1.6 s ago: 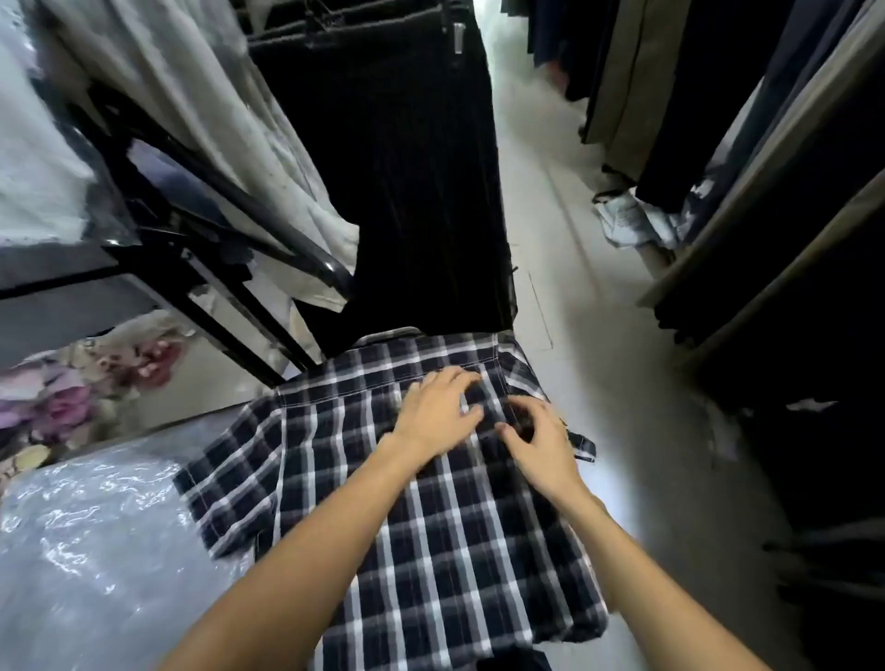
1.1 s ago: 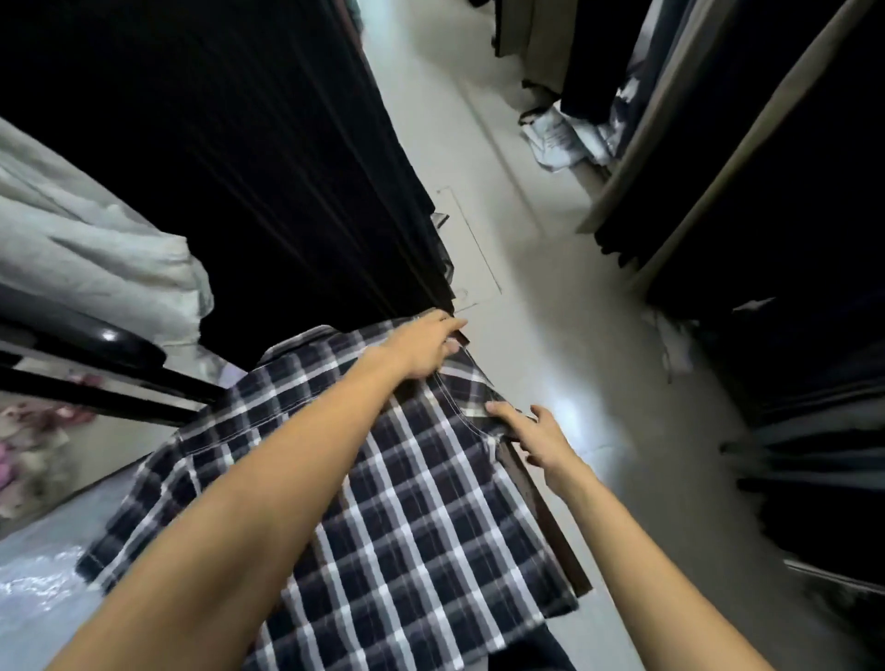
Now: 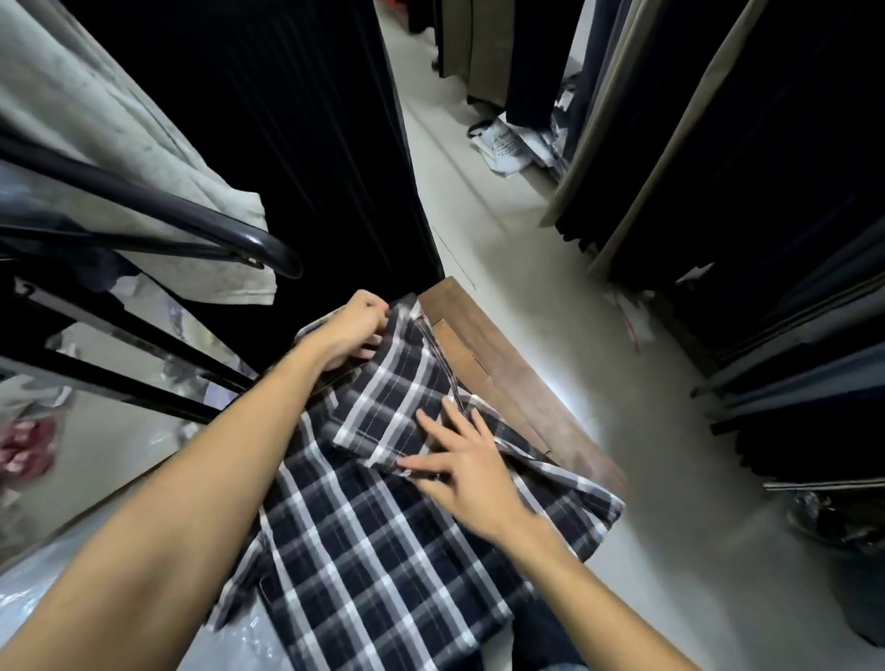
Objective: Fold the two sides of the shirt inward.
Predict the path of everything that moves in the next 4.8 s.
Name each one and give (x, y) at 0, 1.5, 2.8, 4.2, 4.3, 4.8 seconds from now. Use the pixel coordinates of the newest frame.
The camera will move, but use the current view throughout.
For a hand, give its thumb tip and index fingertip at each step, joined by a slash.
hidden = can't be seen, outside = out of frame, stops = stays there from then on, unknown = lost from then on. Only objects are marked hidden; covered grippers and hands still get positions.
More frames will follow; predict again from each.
dark plaid short-sleeve shirt: (394, 505) (397, 501) (386, 512) (433, 594) (428, 586) (408, 564)
left hand: (387, 316)/(394, 316) (399, 304)/(396, 308) (450, 360)/(426, 331) (493, 468)/(484, 423) (492, 471)/(479, 426) (428, 493)/(447, 462)
right hand: (410, 477)/(396, 454) (489, 473)/(499, 472) (553, 533)/(573, 528) outside outside (574, 642)/(570, 616)

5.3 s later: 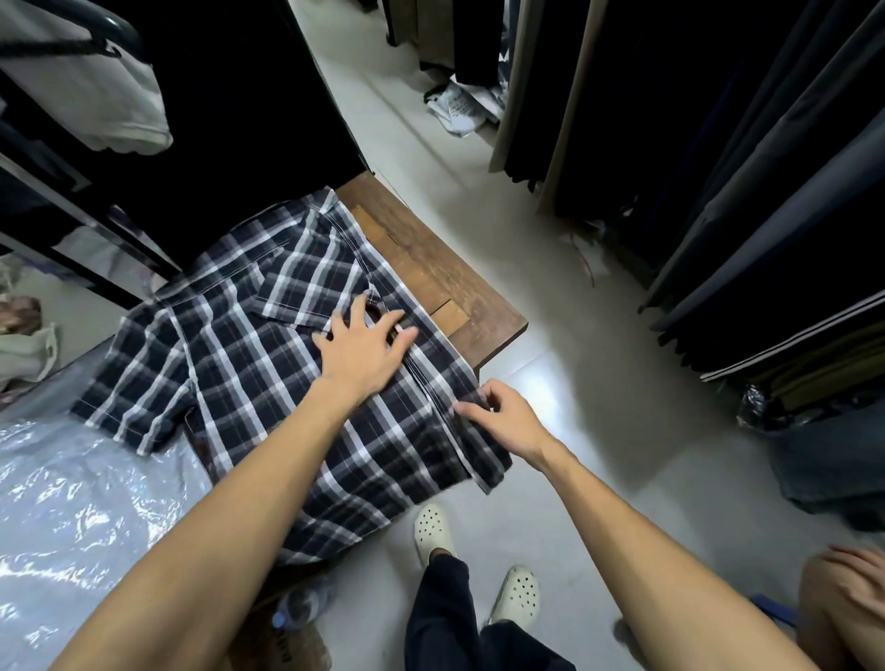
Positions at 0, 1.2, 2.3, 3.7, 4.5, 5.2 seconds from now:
dark plaid short-sleeve shirt: (325, 380) (285, 374) (233, 354) (316, 351) (307, 351) (300, 346)
left hand: (411, 333)/(399, 313) (179, 393)/(192, 386) (120, 294)/(131, 309) (230, 301)/(226, 274) (276, 360)/(245, 300) (281, 352)/(248, 308)
right hand: (455, 405)/(477, 410) (259, 431)/(263, 396) (81, 425)/(136, 332) (311, 298)/(337, 294) (224, 446)/(255, 437) (273, 504)/(277, 480)

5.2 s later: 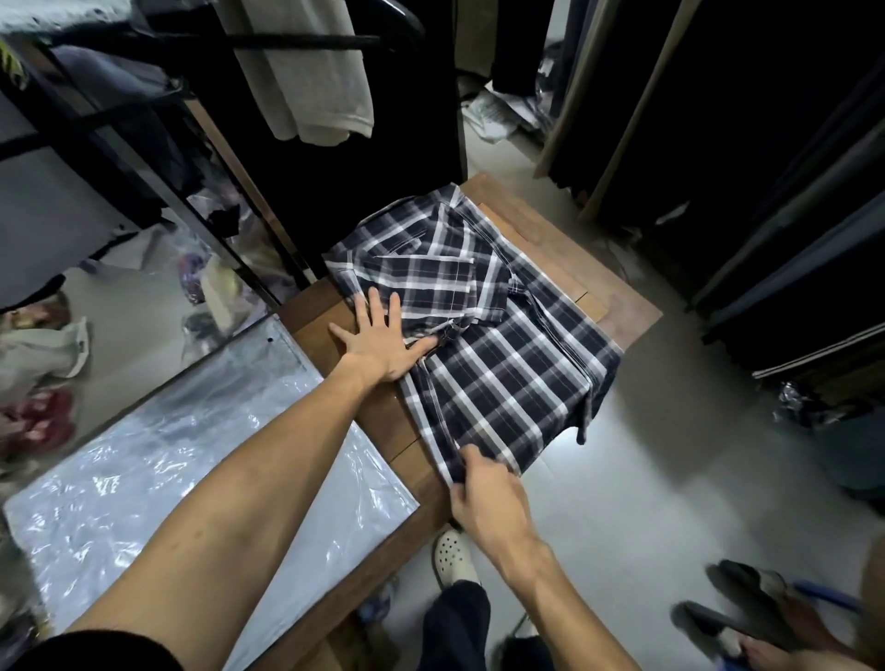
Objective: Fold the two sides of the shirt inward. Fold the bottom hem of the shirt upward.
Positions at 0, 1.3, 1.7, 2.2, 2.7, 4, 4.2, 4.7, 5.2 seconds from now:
dark plaid short-sleeve shirt: (470, 332) (498, 357) (509, 364) (504, 363) (489, 333) (474, 328) (474, 322) (488, 319) (509, 328)
left hand: (438, 339)/(392, 297) (485, 345)/(439, 316) (495, 423)/(468, 391) (510, 427)/(479, 393) (465, 357)/(453, 350) (343, 268)/(326, 276) (346, 265)/(325, 266) (458, 385)/(430, 371) (493, 431)/(468, 408)
right hand: (459, 481)/(454, 459) (514, 545)/(521, 553) (549, 559)/(541, 559) (558, 549)/(548, 553) (545, 404)/(532, 398) (449, 212)/(444, 189) (457, 211)/(459, 184) (555, 288)/(554, 273) (588, 375)/(603, 367)

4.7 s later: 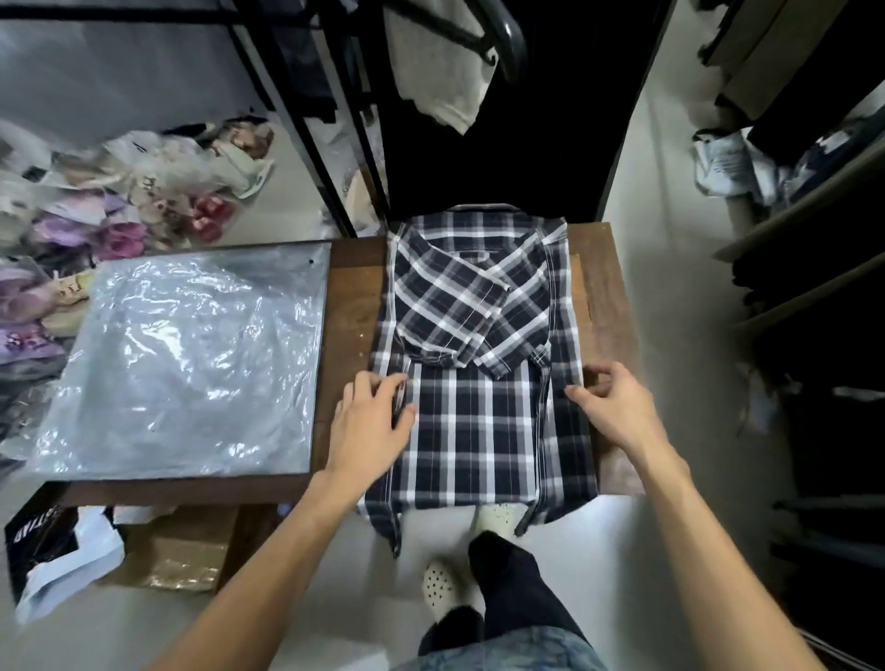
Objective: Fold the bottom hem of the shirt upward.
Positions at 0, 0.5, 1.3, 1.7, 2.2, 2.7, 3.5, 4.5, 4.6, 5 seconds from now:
dark plaid short-sleeve shirt: (477, 367) (477, 379) (481, 375) (483, 400) (481, 427) (475, 483) (472, 425) (482, 353) stops
left hand: (410, 403)/(400, 373) (398, 464)/(392, 429) (407, 508)/(380, 513) (413, 544)/(400, 526) (401, 614)/(395, 579) (381, 652)/(365, 589) (356, 487)/(374, 498) (414, 328)/(394, 319) (416, 329)/(391, 317) (412, 327)/(386, 317)
right hand: (569, 384)/(588, 368) (531, 487)/(554, 492) (550, 497)/(572, 496) (551, 542)/(553, 526) (554, 633)/(557, 605) outside (631, 503)/(625, 488) (564, 320)/(572, 315) (563, 316)/(575, 315) (563, 325)/(578, 319)

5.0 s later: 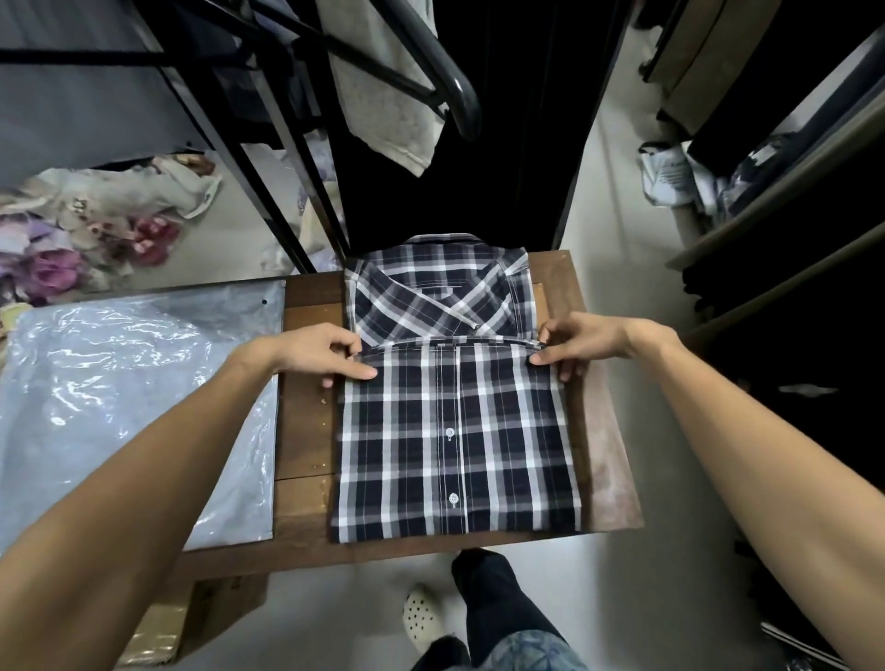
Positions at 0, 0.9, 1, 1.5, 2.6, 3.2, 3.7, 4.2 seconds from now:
dark plaid short-sleeve shirt: (451, 393) (450, 392) (447, 396) (447, 396) (431, 497) (442, 401) (442, 412) (440, 420)
left hand: (376, 374)/(347, 365) (375, 376)/(370, 342) (407, 404)/(403, 373) (454, 485)/(439, 430) (343, 592)/(340, 565) (353, 350)/(365, 355) (360, 419)/(360, 417) (350, 436)/(348, 437)
right hand: (530, 363)/(545, 355) (536, 377)/(545, 341) (509, 412)/(517, 372) (490, 462)/(499, 411) (564, 582)/(553, 573) (531, 328)/(522, 332) (530, 410)/(535, 413) (467, 423)/(477, 382)

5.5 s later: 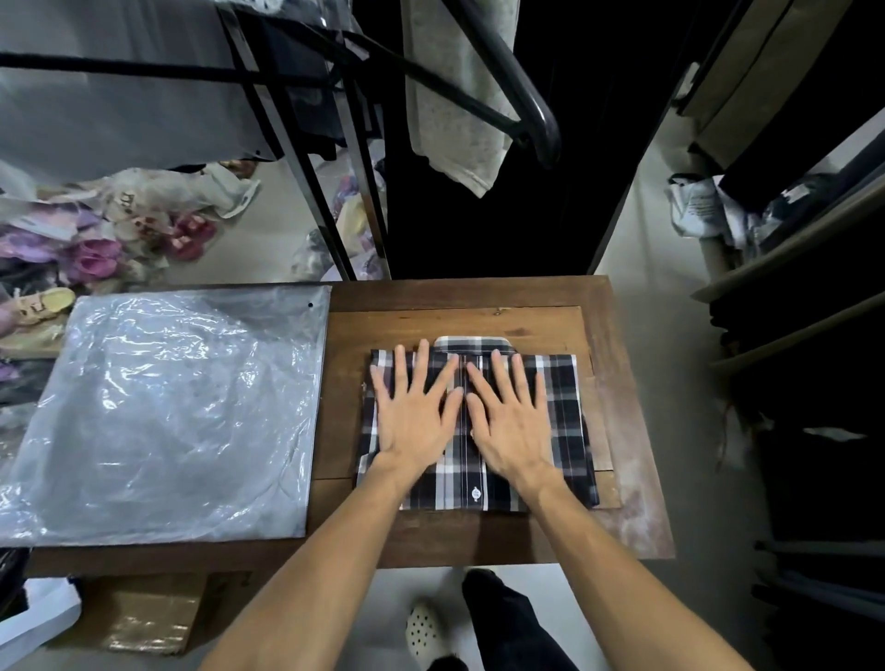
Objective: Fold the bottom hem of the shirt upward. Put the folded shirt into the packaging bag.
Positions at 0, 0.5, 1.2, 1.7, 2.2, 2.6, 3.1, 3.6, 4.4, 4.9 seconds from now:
dark plaid short-sleeve shirt: (476, 427) (476, 427) (473, 424) (420, 423) (406, 375) (495, 418) (487, 406) (479, 408) (479, 408) (476, 415)
translucent plastic packaging bag: (180, 412) (180, 412) (180, 412) (180, 412) (180, 412) (180, 412) (180, 412) (180, 412) (162, 415) (178, 416)
left hand: (450, 387)/(445, 354) (380, 396)/(355, 376) (379, 387)/(376, 370) (350, 328)/(374, 330) (458, 297)/(495, 286) (563, 369)/(584, 348) (453, 347)/(454, 320) (368, 358)/(368, 339) (299, 393)/(303, 398) (311, 394)/(313, 401)
right hand: (475, 394)/(478, 360) (433, 425)/(437, 386) (349, 453)/(408, 383) (357, 418)/(352, 364) (469, 400)/(445, 334) (562, 441)/(577, 391) (553, 424)/(592, 402) (437, 424)/(441, 375) (378, 429)/(358, 403) (377, 402)/(373, 395)

